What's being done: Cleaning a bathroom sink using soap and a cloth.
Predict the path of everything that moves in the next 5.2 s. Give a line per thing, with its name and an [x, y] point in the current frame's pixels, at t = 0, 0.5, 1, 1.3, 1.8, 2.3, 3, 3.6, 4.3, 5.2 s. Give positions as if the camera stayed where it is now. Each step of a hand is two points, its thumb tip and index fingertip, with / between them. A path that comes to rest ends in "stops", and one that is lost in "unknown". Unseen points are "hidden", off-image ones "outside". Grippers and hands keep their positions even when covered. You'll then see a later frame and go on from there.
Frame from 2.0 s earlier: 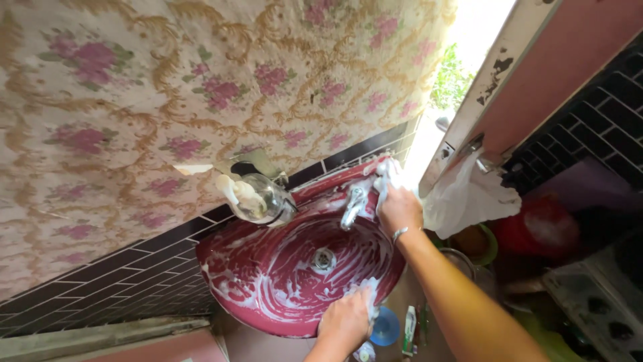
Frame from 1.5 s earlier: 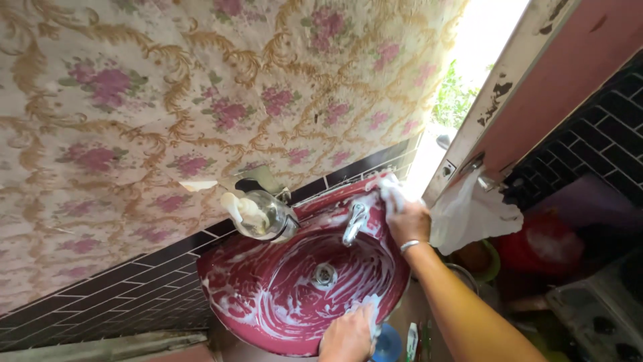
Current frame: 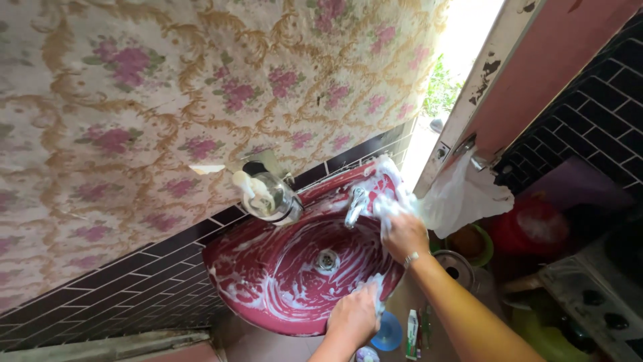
soapy beige cloth: [390, 207] [363, 295] [288, 316] [241, 293] [218, 276] [207, 269] [241, 244] [240, 251] [258, 297] [312, 223]
left hand: [376, 309]/[373, 287] [356, 331]/[346, 281] [309, 339]/[308, 313] [250, 309]/[251, 289] [234, 298]/[242, 280] [225, 268]/[213, 263] [247, 255]/[246, 242] [258, 264]/[251, 251] [242, 284]/[246, 283] [245, 280]/[243, 261]
right hand: [386, 218]/[378, 206] [348, 302]/[350, 302] [330, 293]/[331, 283] [328, 296]/[334, 289] [323, 298]/[332, 291] [321, 299]/[332, 291] [320, 300]/[331, 297] [321, 298]/[332, 299] [246, 322]/[248, 309] [298, 227]/[299, 220]

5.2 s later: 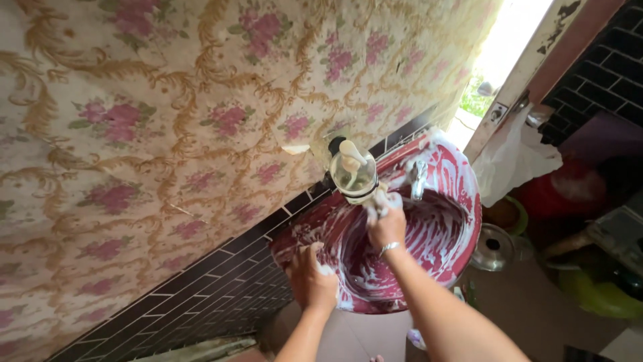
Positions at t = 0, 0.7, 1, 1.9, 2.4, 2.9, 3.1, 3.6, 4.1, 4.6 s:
soapy beige cloth: [381, 201] [349, 238] [349, 267] [414, 289] [450, 265] [462, 242] [474, 202] [454, 216] [431, 221] [434, 219]
left hand: [321, 264]/[318, 245] [324, 265]/[322, 247] [323, 262]/[323, 248] [332, 276]/[339, 260] [425, 301]/[413, 294] [421, 297]/[412, 290] [431, 300]/[416, 291] [430, 297]/[422, 292] stops
right hand: [367, 207]/[367, 200] [346, 238]/[345, 238] [340, 263]/[347, 273] [398, 303]/[398, 288] [433, 274]/[435, 264] [450, 259]/[444, 245] [460, 219]/[453, 205] [453, 247]/[452, 248] [434, 231]/[435, 232] [436, 230]/[440, 230]

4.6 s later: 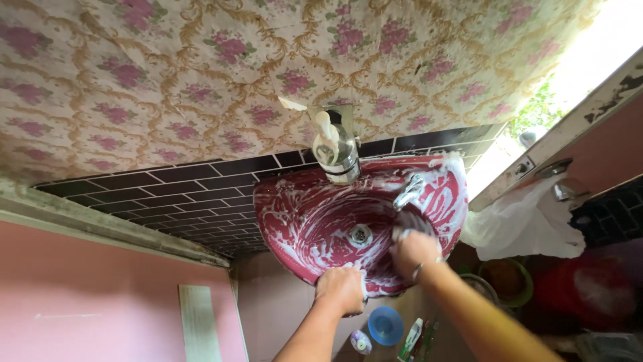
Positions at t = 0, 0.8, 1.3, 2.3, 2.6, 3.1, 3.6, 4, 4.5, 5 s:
soapy beige cloth: [402, 236] [381, 216] [413, 243] [364, 258] [392, 242] [433, 218] [445, 198] [443, 188] [445, 194] [453, 178]
right hand: [397, 246]/[402, 248] [380, 223]/[374, 217] [397, 258]/[399, 259] [374, 268]/[370, 267] [392, 259]/[390, 250] [422, 223]/[429, 221] [434, 210]/[439, 199] [431, 207]/[436, 198] [427, 206]/[437, 202] [444, 185]/[452, 189]

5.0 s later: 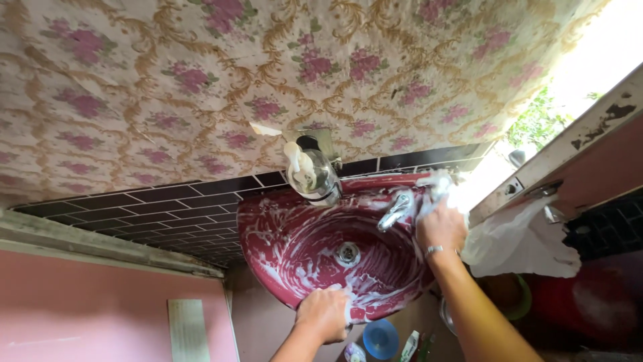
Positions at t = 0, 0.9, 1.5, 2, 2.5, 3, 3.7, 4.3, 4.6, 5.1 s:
soapy beige cloth: [437, 193] [358, 294] [286, 274] [246, 217] [263, 244] [279, 268] [329, 213] [326, 214] [264, 220] [317, 291]
left hand: [344, 327]/[345, 306] [363, 307]/[356, 291] [283, 289]/[294, 284] [253, 220]/[247, 204] [269, 257]/[255, 225] [282, 279]/[268, 245] [324, 226]/[340, 206] [320, 219]/[337, 201] [280, 234]/[281, 220] [316, 297]/[313, 263]
right hand: [428, 201]/[437, 203] [385, 273]/[386, 264] [381, 277]/[387, 275] [381, 275]/[388, 271] [380, 275]/[385, 274] [381, 273]/[387, 270] [380, 272]/[386, 269] [382, 272]/[387, 272] [381, 272]/[386, 271] [342, 282]/[349, 279]

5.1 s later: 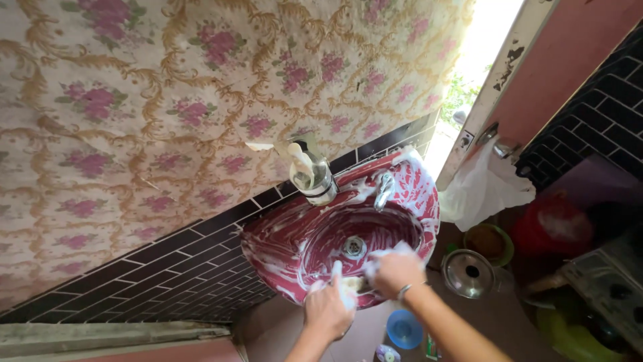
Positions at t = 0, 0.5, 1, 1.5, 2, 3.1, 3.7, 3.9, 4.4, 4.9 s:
soapy beige cloth: [349, 285] [340, 276] [382, 233] [341, 265] [361, 272] [415, 260] [433, 180] [429, 168] [422, 154] [423, 155]
left hand: [350, 290]/[335, 262] [329, 280]/[329, 272] [344, 291]/[340, 290] [342, 291]/[341, 288] [335, 282]/[338, 279] [391, 297]/[381, 293] [412, 289]/[407, 276] [423, 290]/[413, 273] [427, 280]/[416, 265] [424, 279]/[416, 264]
right hand: [369, 266]/[373, 263] [337, 275]/[339, 275] [381, 243]/[383, 239] [339, 280]/[340, 276] [348, 284]/[370, 282] [401, 279]/[400, 268] [426, 197]/[418, 173] [424, 185]/[417, 161] [423, 169]/[417, 139] [423, 172]/[419, 143]

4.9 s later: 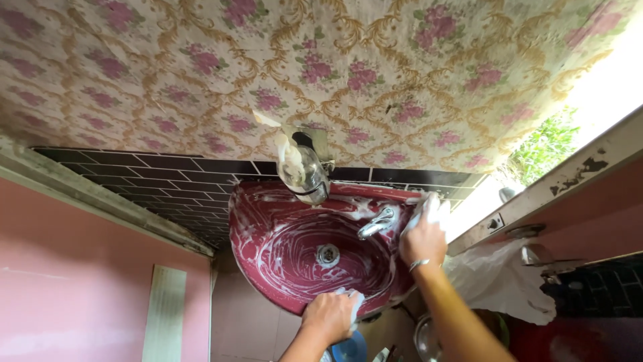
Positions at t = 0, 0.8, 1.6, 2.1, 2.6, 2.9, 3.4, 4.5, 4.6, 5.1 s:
soapy beige cloth: [428, 210] [436, 218] [410, 232] [405, 197] [422, 199] [407, 196] [362, 191] [426, 201] [420, 204] [406, 218]
right hand: [419, 225]/[432, 196] [426, 226]/[435, 213] [401, 243]/[401, 230] [403, 201]/[398, 190] [415, 204]/[410, 198] [409, 196]/[405, 199] [348, 191]/[350, 199] [418, 203]/[426, 196] [411, 213]/[420, 194] [391, 233]/[395, 220]

